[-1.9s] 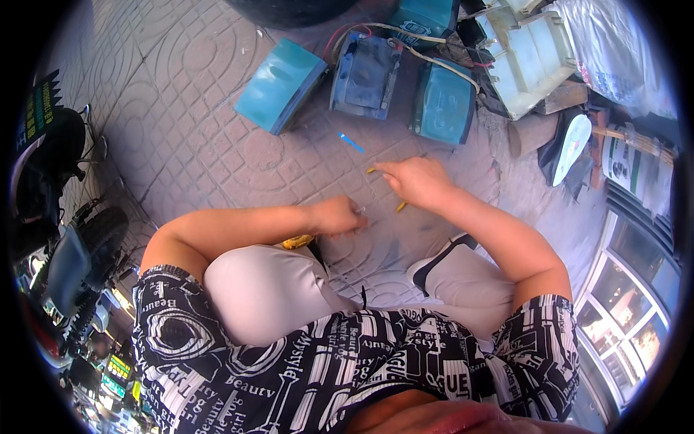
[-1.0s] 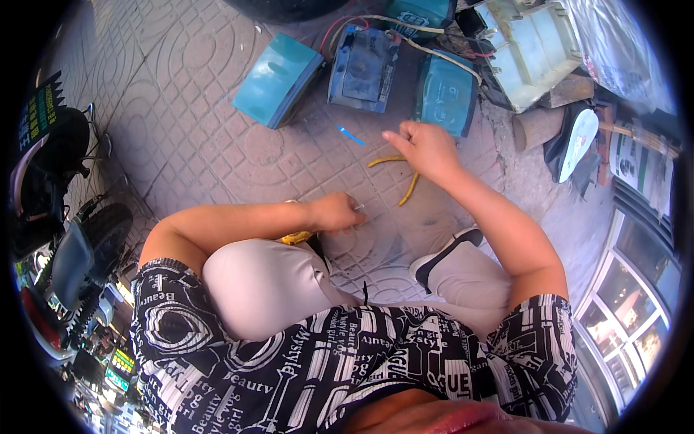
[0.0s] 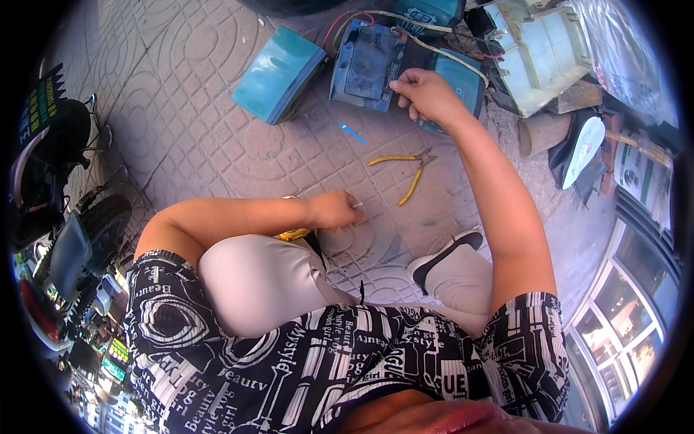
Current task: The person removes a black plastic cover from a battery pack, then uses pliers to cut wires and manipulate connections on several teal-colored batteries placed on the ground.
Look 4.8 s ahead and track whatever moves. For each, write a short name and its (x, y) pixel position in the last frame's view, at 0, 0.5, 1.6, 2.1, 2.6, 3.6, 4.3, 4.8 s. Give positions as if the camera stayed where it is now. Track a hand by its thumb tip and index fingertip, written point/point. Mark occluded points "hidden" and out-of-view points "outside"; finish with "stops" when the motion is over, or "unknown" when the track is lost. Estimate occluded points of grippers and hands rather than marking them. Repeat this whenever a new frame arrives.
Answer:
teal battery with worn dark blue top: (367, 64) (367, 64) (372, 85) (345, 118) stops
yellow-handled screwdriver: (299, 232) (299, 234) (326, 177) (293, 202) (303, 204) (296, 201) (302, 203) (303, 198)
left hand: (365, 217)/(352, 221) (362, 218)/(350, 224) (375, 130)/(341, 112) (333, 151)/(308, 123) (342, 141)/(316, 137) (325, 145)/(318, 132) (335, 142)/(306, 130) (329, 146)/(315, 128)
right hand: (391, 85)/(397, 93) (388, 83)/(395, 93) (406, 85)/(411, 56) (379, 149)/(398, 115) (379, 151)/(394, 118) (368, 148)/(394, 116) (372, 150)/(394, 117) (394, 145)/(402, 118)

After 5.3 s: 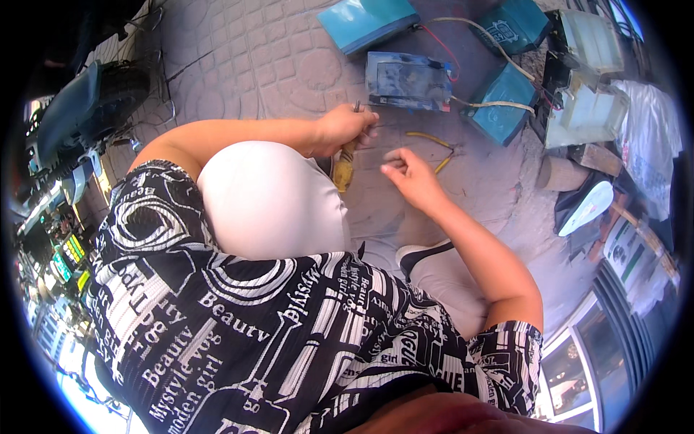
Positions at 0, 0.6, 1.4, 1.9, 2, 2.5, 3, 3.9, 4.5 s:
yellow-handled screwdriver: (345, 165) (354, 188) (417, 202) (455, 209) (466, 213) stops
left hand: (377, 115)/(372, 122) (385, 138)/(386, 149) (388, 165)/(367, 157) (384, 171)/(369, 149) (386, 173)/(372, 148) (392, 175)/(376, 154) (383, 136)/(362, 144) (387, 109)/(363, 129) (390, 118)/(367, 135)
right hand: (382, 168)/(393, 161) (359, 195)/(355, 180) (430, 223)/(424, 200) (466, 227)/(460, 209) (473, 228)/(469, 213) (470, 223)/(470, 218) stops

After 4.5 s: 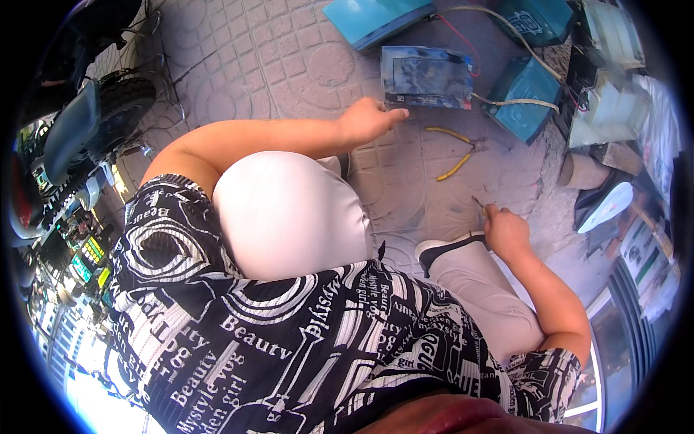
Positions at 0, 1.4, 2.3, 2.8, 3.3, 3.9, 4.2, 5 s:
left hand: (407, 114)/(383, 131) (401, 99)/(380, 119) (401, 130)/(378, 137) (406, 168)/(385, 156) (408, 167)/(388, 151) (411, 171)/(392, 157) (407, 177)/(398, 170) (399, 168)/(383, 152)
right hand: (490, 221)/(492, 214) (491, 218)/(493, 212) (492, 211)/(493, 205) (492, 209)/(493, 205) (491, 208)/(494, 204) (491, 205)/(495, 201) (488, 205)/(494, 200) (484, 201)/(493, 194)

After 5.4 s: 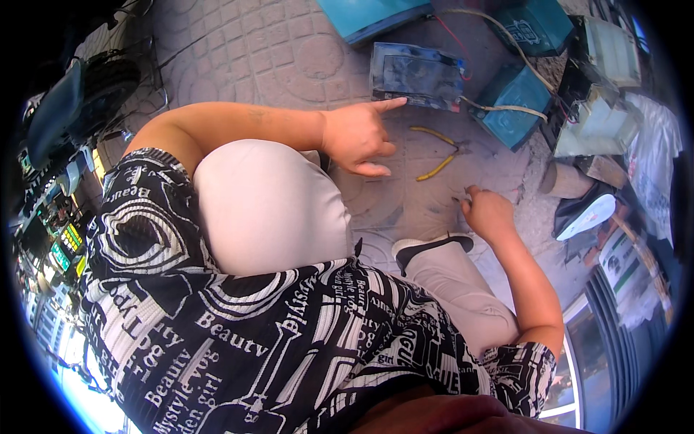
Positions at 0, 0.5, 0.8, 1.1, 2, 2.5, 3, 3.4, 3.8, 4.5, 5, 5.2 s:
teal battery with dark blue top: (374, 17) (374, 17) (374, 17) (374, 17) (374, 17) (374, 17) (374, 17) (374, 17) (374, 17) (374, 17) (374, 17) (390, 6)
left hand: (384, 172)/(367, 152) (385, 169)/(369, 151) (385, 171)/(369, 155) (387, 156)/(370, 138) (381, 149)/(361, 137) (379, 146)/(361, 136) (376, 146)/(362, 140) (378, 154)/(364, 146) (376, 154)/(366, 146) (369, 153)/(357, 146) (367, 80)/(379, 44) (363, 45)/outside

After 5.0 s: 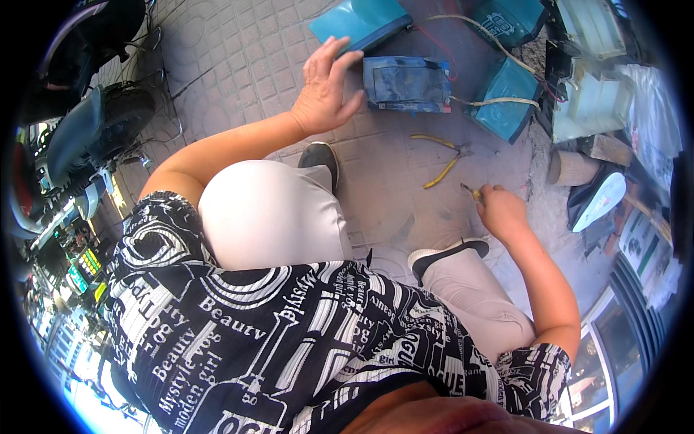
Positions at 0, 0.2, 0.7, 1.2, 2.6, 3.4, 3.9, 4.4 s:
teal battery with dark blue top: (361, 24) (366, 20) (347, 3) outside stops
left hand: (358, 93)/(362, 58) (352, 61)/(346, 10) (322, 26)/outside outside (300, 17)/(275, 2) (293, 9)/(277, 3) (314, 12)/(275, 1) (328, 24)/outside
right hand: (483, 206)/(487, 196) (483, 203)/(487, 195) (486, 199)/(490, 192) (484, 198)/(489, 191) (480, 220)/(485, 204) stops

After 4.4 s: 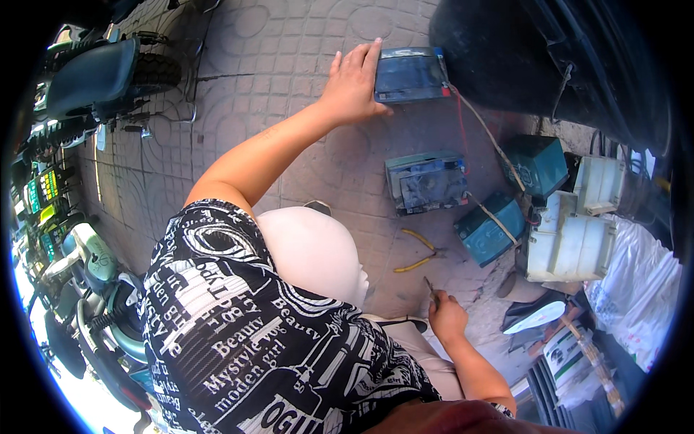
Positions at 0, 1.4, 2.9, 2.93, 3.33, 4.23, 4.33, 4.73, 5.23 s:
left hand: (387, 104)/(377, 41) (384, 108)/(381, 49) (384, 113)/(384, 56) (384, 113)/(383, 55) (393, 104)/(380, 55) (377, 102)/(378, 52) (377, 101)/(378, 52) (375, 100)/(377, 50) (374, 97)/(377, 48)

